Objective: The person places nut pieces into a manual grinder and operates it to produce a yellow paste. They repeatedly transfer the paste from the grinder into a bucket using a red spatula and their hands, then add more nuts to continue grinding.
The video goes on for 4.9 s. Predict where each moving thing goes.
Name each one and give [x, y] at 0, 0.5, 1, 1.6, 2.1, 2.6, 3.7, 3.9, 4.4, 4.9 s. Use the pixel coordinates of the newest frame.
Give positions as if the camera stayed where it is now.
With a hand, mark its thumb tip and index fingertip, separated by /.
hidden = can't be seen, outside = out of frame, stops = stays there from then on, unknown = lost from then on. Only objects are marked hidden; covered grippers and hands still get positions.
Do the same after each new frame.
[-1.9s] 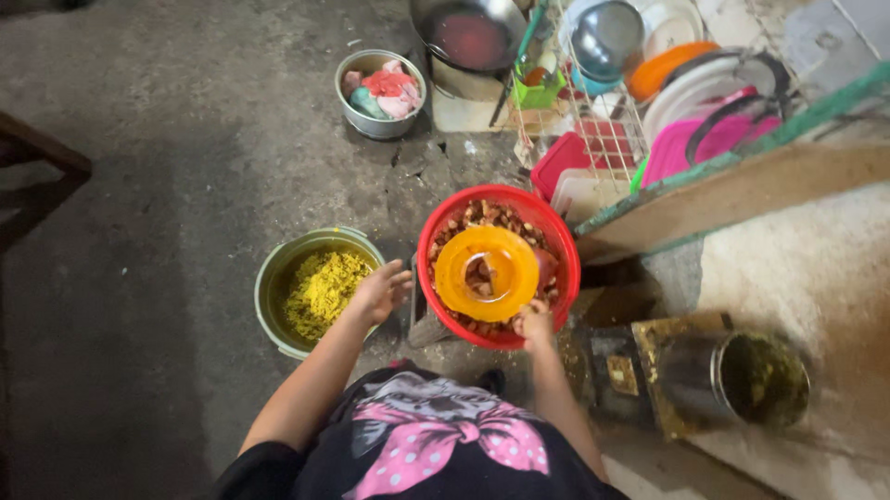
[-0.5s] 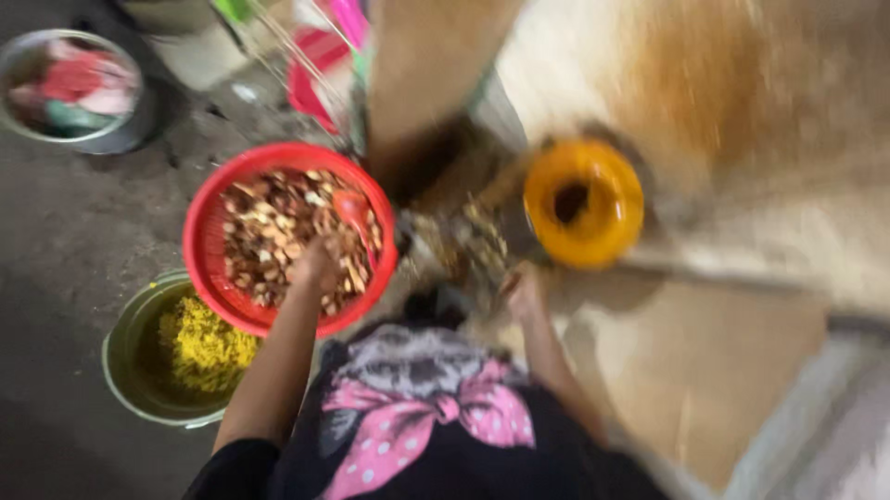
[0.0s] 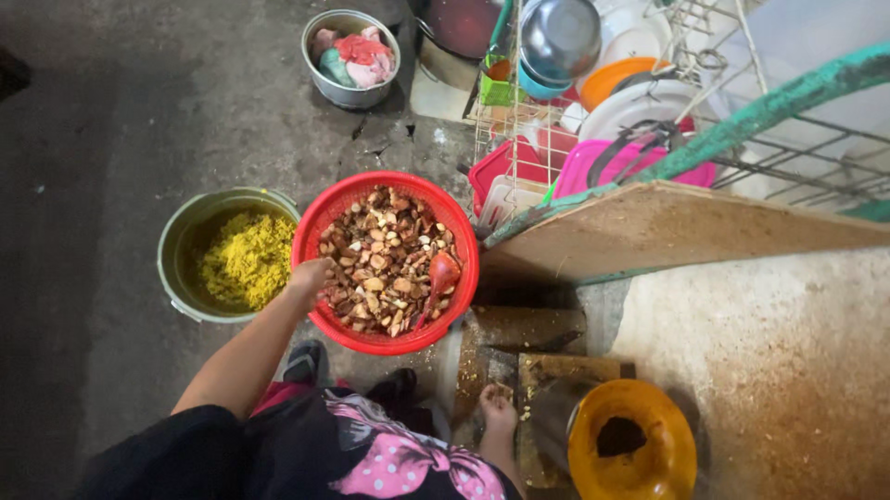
handful of brown nut pieces: hidden hidden hidden hidden [384, 214] [389, 225] [399, 264] [470, 296] [684, 480] [668, 487]
left hand: [333, 256]/[337, 260] [329, 250]/[331, 254] [359, 255]/[359, 206] [369, 254]/[364, 194] [370, 255]/[381, 199] [360, 262]/[394, 197] [366, 287]/[424, 230] [435, 321]/[500, 263] [639, 499]/[721, 454] outside/[683, 467]
right hand: [504, 376]/[492, 373] [485, 353]/[473, 351] [402, 243]/[422, 233] [373, 204]/[408, 200] [390, 220]/[403, 216] [407, 215]/[411, 218] [429, 246]/[413, 243] [501, 281]/[481, 275] [726, 477]/[699, 460] [708, 492]/[678, 463]

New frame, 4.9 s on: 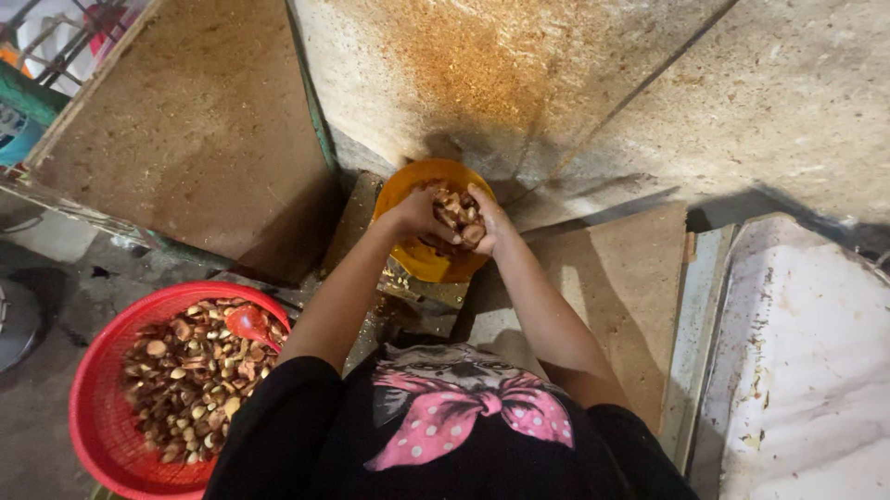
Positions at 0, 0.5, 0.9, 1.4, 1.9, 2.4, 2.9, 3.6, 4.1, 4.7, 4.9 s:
left hand: [454, 244]/[449, 195] [449, 236]/[442, 199] [438, 233]/[429, 199] [444, 261]/[425, 200] [437, 252]/[424, 211] [435, 253]/[418, 196] [433, 254]/[405, 198] [435, 234]/[422, 209] [433, 246]/[418, 204] [426, 243]/[414, 206] [427, 243]/[418, 206]
right hand: [471, 186]/[447, 197] [469, 186]/[455, 198] [458, 208]/[465, 193] [446, 253]/[446, 221] [445, 241]/[448, 223] [447, 257]/[449, 226] [447, 251]/[449, 220] stops

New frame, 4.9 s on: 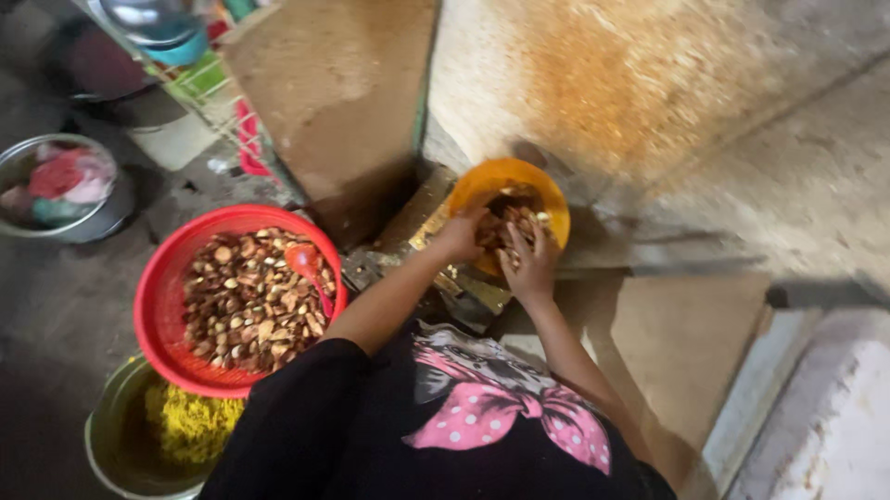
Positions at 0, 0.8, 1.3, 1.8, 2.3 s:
left hand: [486, 247]/[486, 209] [484, 250]/[492, 215] [503, 271]/[490, 215] [492, 250]/[491, 217] [486, 246]/[494, 222]
right hand: [501, 254]/[511, 224] [494, 266]/[492, 236] [501, 260]/[496, 232] [491, 267]/[494, 236] [503, 269]/[497, 239]

